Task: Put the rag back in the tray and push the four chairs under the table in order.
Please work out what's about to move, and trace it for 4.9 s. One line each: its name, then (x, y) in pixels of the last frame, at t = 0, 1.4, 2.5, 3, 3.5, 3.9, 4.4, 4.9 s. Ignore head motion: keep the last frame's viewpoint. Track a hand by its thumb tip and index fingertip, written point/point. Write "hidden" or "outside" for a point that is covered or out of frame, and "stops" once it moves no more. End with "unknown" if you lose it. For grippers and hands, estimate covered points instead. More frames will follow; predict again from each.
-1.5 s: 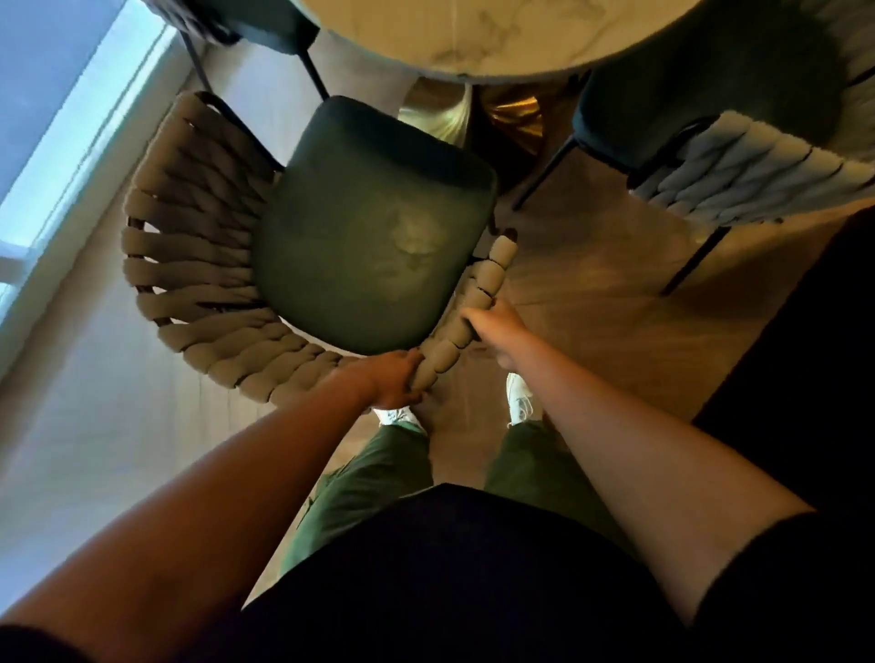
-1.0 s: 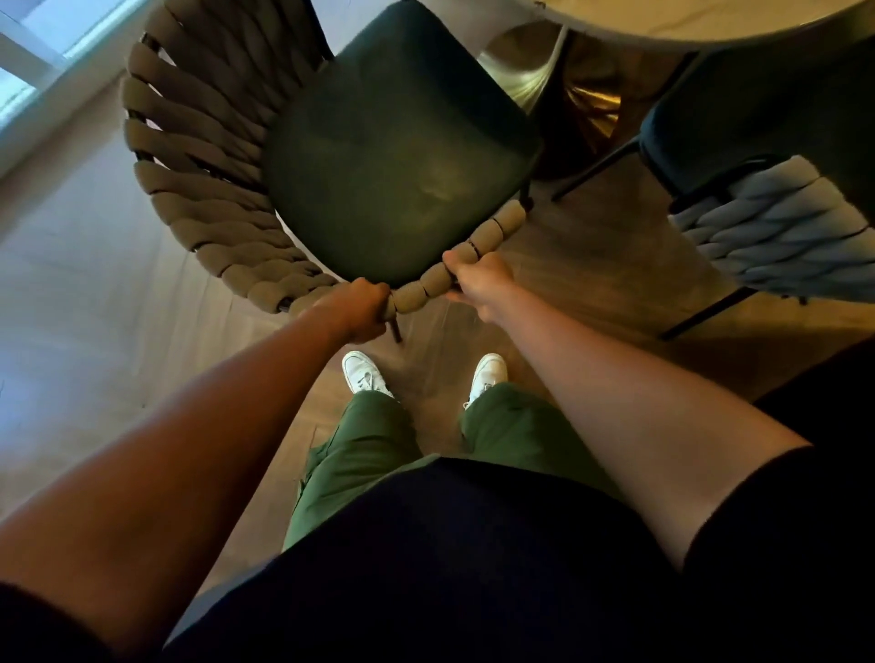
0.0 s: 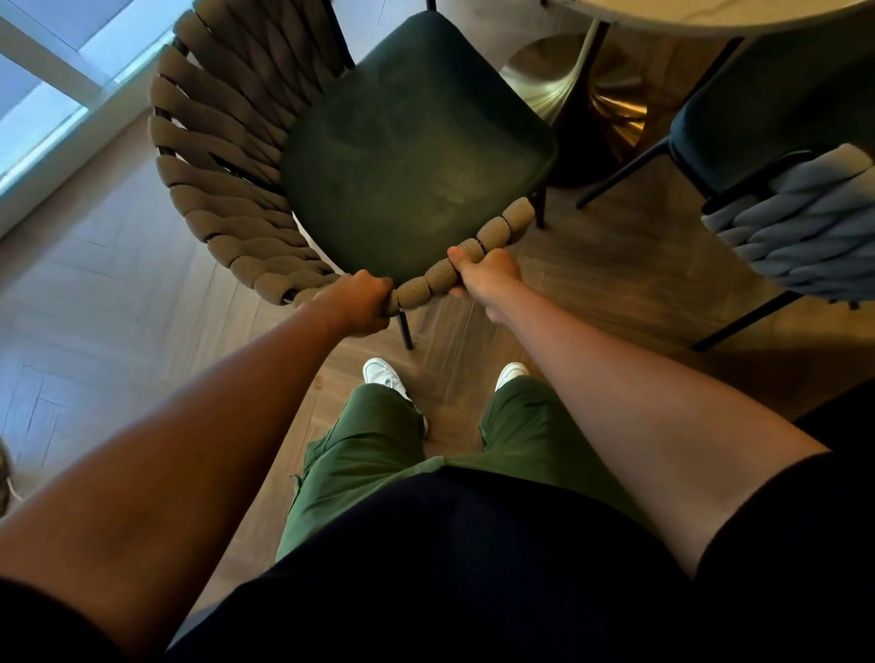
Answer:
green chair with woven back: (366, 167) (398, 164) stops
green chair with woven back: (796, 150) (796, 150) outside outside outside stops
left hand: (387, 314)/(389, 297) (623, 284)/(631, 246) outside outside outside outside outside outside
right hand: (450, 248)/(459, 259) (682, 300)/(712, 268) outside outside outside outside outside outside

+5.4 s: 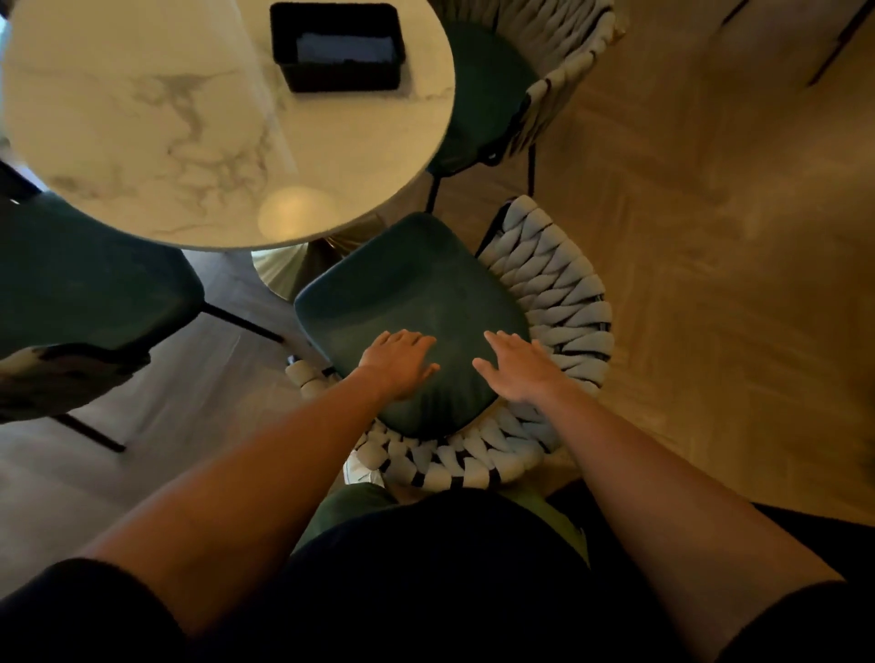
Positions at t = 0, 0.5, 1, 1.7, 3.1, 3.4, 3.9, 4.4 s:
green chair with woven back: (506, 75) (506, 75) (506, 75) (506, 75) (506, 75) (499, 48) (506, 45) (501, 39)
left hand: (437, 365)/(431, 335) (486, 350)/(461, 330) (542, 324)/(516, 301) (655, 233)/(625, 220) (587, 88)/(571, 64) (568, 91)/(555, 60) (567, 82)/(557, 59) (568, 74)/(556, 54)
right hand: (476, 357)/(489, 329) (517, 334)/(508, 306) (571, 318)/(557, 286) (662, 220)/(642, 202) (603, 69)/(588, 49) (595, 66)/(579, 58) (599, 53)/(592, 49) (594, 48)/(587, 47)

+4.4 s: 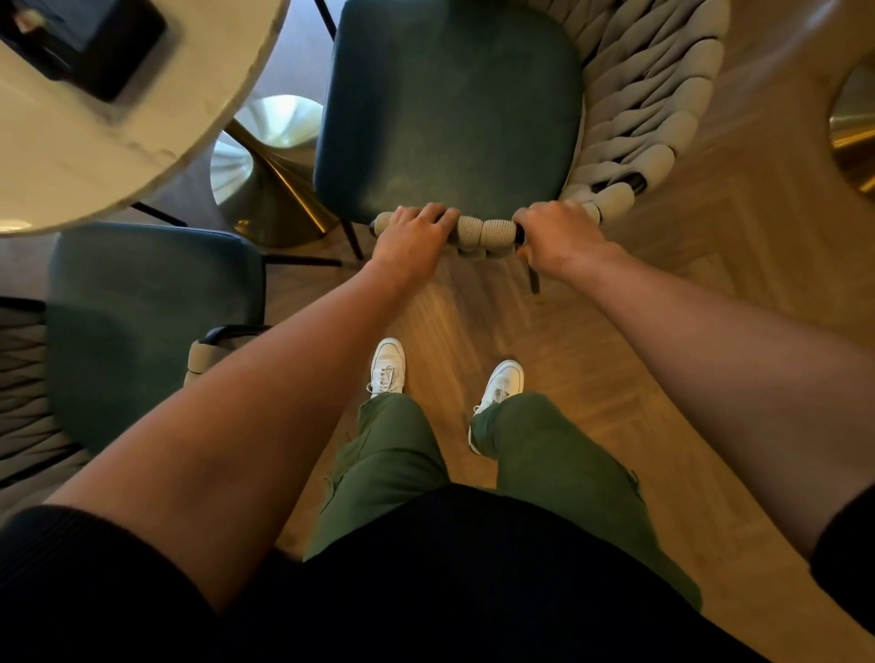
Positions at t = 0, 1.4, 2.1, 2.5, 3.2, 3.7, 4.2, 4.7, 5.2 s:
green chair with woven back: (495, 109) (459, 104) stops
left hand: (439, 248)/(455, 205) (646, 170)/(654, 115) outside outside outside outside outside outside outside
right hand: (522, 241)/(523, 230) (711, 151)/(718, 114) outside outside outside outside outside outside outside

